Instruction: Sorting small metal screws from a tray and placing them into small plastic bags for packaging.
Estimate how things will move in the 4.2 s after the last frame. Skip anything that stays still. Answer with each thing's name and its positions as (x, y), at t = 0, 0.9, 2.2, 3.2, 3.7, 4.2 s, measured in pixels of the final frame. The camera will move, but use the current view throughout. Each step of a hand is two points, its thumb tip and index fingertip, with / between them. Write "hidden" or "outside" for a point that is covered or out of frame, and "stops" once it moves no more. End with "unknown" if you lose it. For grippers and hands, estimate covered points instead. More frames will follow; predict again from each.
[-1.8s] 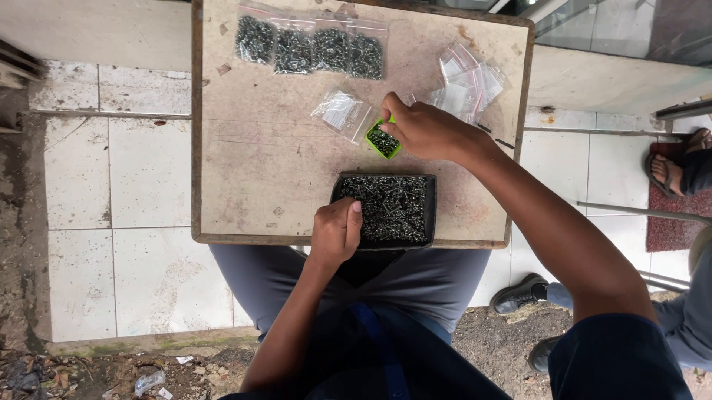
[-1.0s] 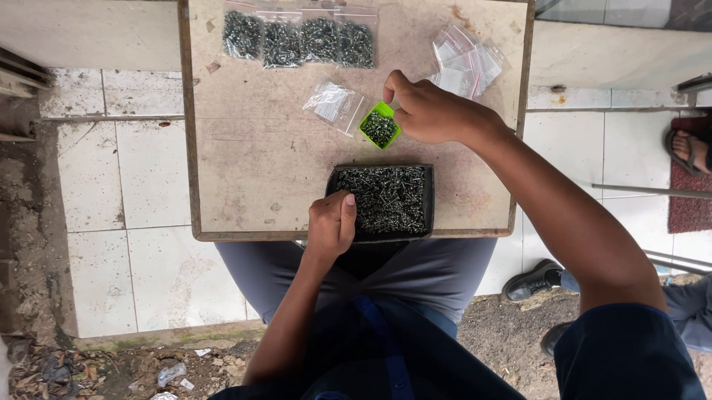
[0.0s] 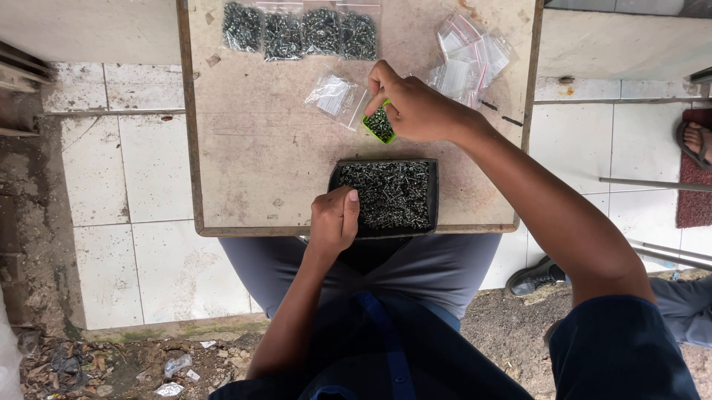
left hand: (353, 195)/(347, 216) (353, 194)/(347, 215) (354, 195)/(349, 215) (354, 196)/(350, 216) (353, 194)/(348, 215) (367, 173)/(374, 210)
right hand: (389, 111)/(377, 97) (398, 102)/(387, 92) (401, 98)/(391, 87) (398, 106)/(382, 96) (399, 94)/(395, 79) (395, 157)/(389, 166)

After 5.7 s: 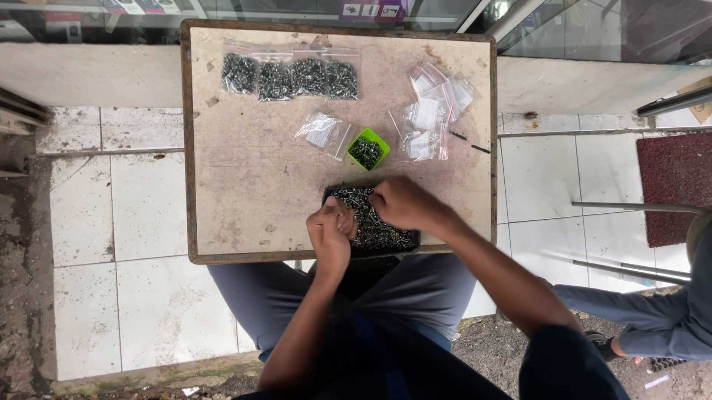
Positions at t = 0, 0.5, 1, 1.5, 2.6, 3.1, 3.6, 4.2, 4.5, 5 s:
left hand: (331, 194)/(336, 229) (358, 198)/(356, 227) (358, 200)/(357, 227) (357, 201)/(356, 228) (358, 201)/(357, 228) (358, 201)/(357, 228) (358, 203)/(357, 228) (362, 203)/(358, 228) (361, 202)/(358, 228) (351, 202)/(346, 228)
right hand: (372, 198)/(380, 215) (372, 140)/(375, 153) (368, 142)/(368, 133) (380, 141)/(368, 137) (373, 149)/(362, 144) (372, 144)/(360, 140) (371, 147)/(356, 140) (375, 149)/(364, 136) (372, 151)/(367, 138) (386, 130)/(381, 125)

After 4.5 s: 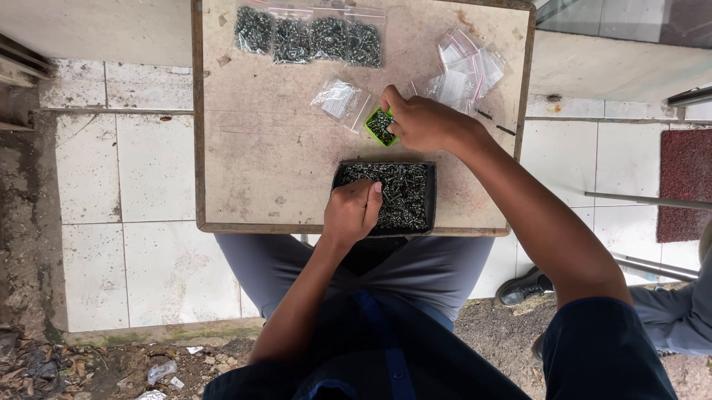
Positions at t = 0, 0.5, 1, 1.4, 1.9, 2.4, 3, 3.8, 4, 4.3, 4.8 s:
left hand: (377, 180)/(371, 207) (367, 179)/(360, 207) (349, 145)/(353, 161) (402, 101)/(381, 122) (397, 95)/(386, 116) (394, 93)/(377, 115) (394, 89)/(382, 105) (397, 94)/(388, 108) (394, 94)/(387, 104) (394, 93)/(389, 101) (396, 96)/(392, 100)
right hand: (391, 126)/(387, 112) (409, 104)/(404, 98) (443, 106)/(434, 83) (424, 173)/(415, 167) stops

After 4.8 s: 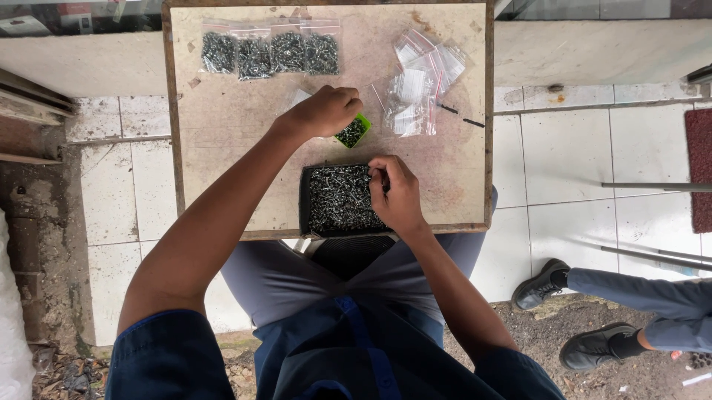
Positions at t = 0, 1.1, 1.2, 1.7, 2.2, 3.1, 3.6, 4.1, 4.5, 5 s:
left hand: (357, 99)/(359, 103) (353, 108)/(359, 112) (351, 106)/(361, 109) (406, 156)/(423, 145) (379, 199)/(393, 201) (367, 208)/(387, 213) (383, 215)/(388, 203) (341, 215)/(339, 197) (371, 201)/(396, 190) (374, 203)/(397, 201)
right hand: (379, 170)/(370, 166) (379, 170)/(371, 167) (378, 169)/(369, 167) (395, 152)/(390, 149) (430, 151)/(424, 151) (455, 200)/(447, 203) (437, 220)/(429, 224) (450, 235)/(441, 241) (415, 230)/(406, 238) (364, 198)/(354, 209)

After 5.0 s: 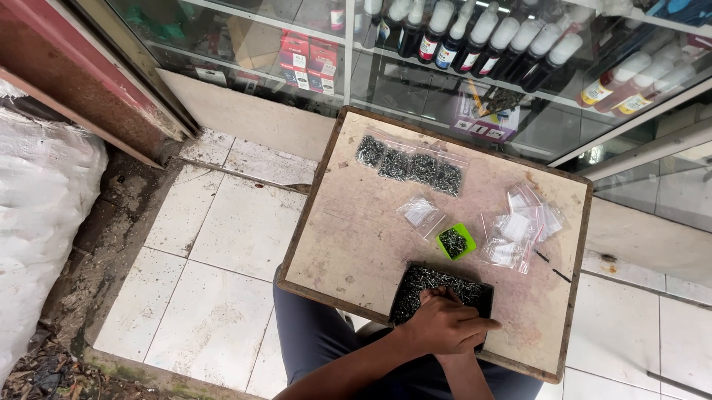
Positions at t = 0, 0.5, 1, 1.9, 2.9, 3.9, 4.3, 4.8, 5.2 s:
left hand: (473, 318)/(498, 325) (463, 332)/(462, 324) (458, 315)/(459, 301) (438, 286)/(438, 276) (460, 264)/(457, 223) stops
right hand: (440, 303)/(428, 311) (463, 282)/(455, 288) (481, 284)/(464, 266) (460, 269)/(456, 288) (466, 236)/(463, 236) (470, 238)/(469, 233) (464, 241)/(460, 240) (462, 239)/(463, 240) (467, 240)/(465, 241)

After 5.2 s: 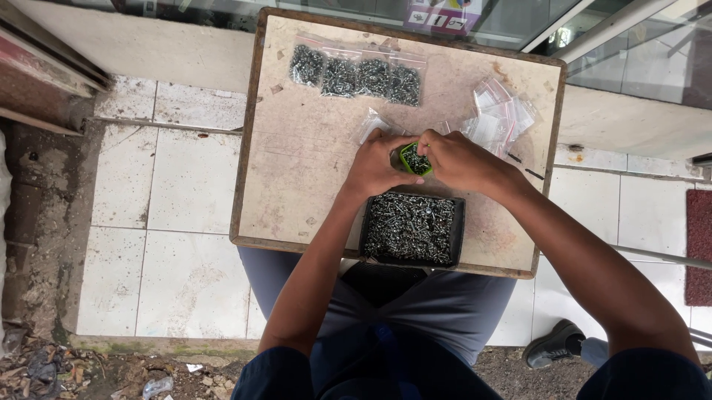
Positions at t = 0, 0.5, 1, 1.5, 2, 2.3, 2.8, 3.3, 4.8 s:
right hand: (428, 153)/(426, 155) (443, 144)/(437, 134) (428, 137)/(426, 141) (429, 147)/(426, 142) (432, 153)/(423, 142) (434, 159)/(426, 153) (425, 151)/(414, 145) (423, 140)/(409, 141) (428, 135)/(408, 134)

